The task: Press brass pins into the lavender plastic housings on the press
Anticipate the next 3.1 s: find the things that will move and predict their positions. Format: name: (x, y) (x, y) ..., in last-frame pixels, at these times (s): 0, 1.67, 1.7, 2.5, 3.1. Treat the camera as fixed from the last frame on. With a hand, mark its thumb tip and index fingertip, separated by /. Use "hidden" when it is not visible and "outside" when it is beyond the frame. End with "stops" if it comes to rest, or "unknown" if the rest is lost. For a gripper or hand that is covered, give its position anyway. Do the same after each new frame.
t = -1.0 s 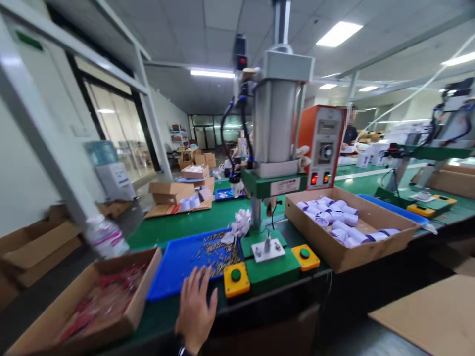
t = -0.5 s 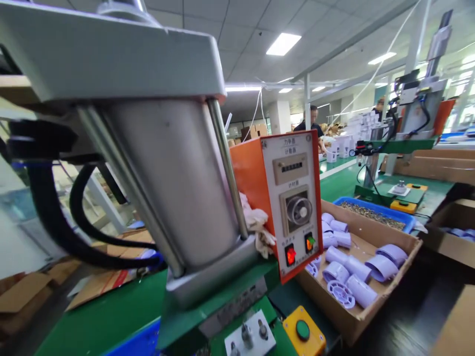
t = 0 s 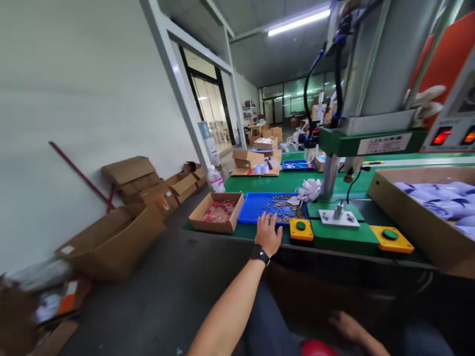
left hand: (279, 224)/(276, 211) (270, 215)/(269, 206) (268, 214)/(267, 205) (234, 201)/(232, 197) (228, 206)/(232, 202)

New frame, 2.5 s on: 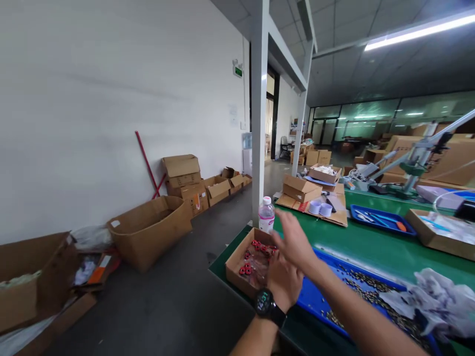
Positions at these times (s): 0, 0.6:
left hand: (300, 261)/(296, 252) (288, 263)/(292, 257)
right hand: (271, 231)/(268, 214) (262, 195)/(262, 189)

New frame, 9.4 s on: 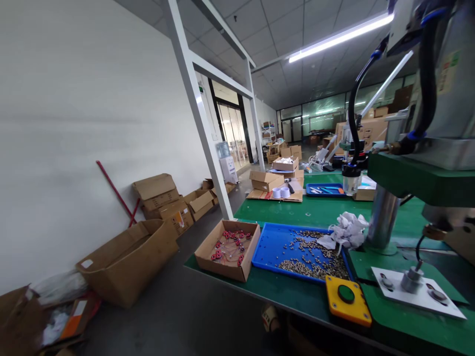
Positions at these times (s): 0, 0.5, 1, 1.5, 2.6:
clear water bottle with pink label: hidden hidden (260, 310) (243, 203) (243, 199)

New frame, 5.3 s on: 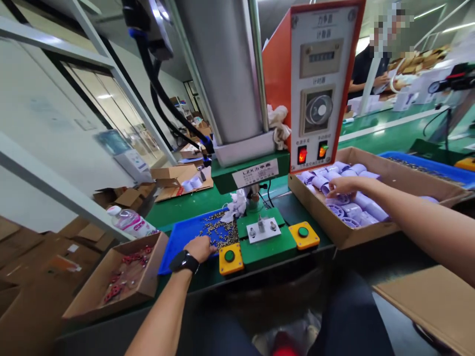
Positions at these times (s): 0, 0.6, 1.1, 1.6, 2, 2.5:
lavender plastic housing: hidden (359, 178) outside (270, 329) (222, 332) (280, 200)
left hand: (215, 247)/(209, 249) (215, 240)/(217, 241) (214, 240)/(216, 241) (212, 241)/(214, 243) (212, 243)/(215, 244) (207, 237)/(209, 240)
right hand: (330, 169)/(330, 174) (359, 179)/(360, 176) outside/(239, 325) (268, 336)/(266, 329) outside/(214, 338) (272, 202)/(279, 187)

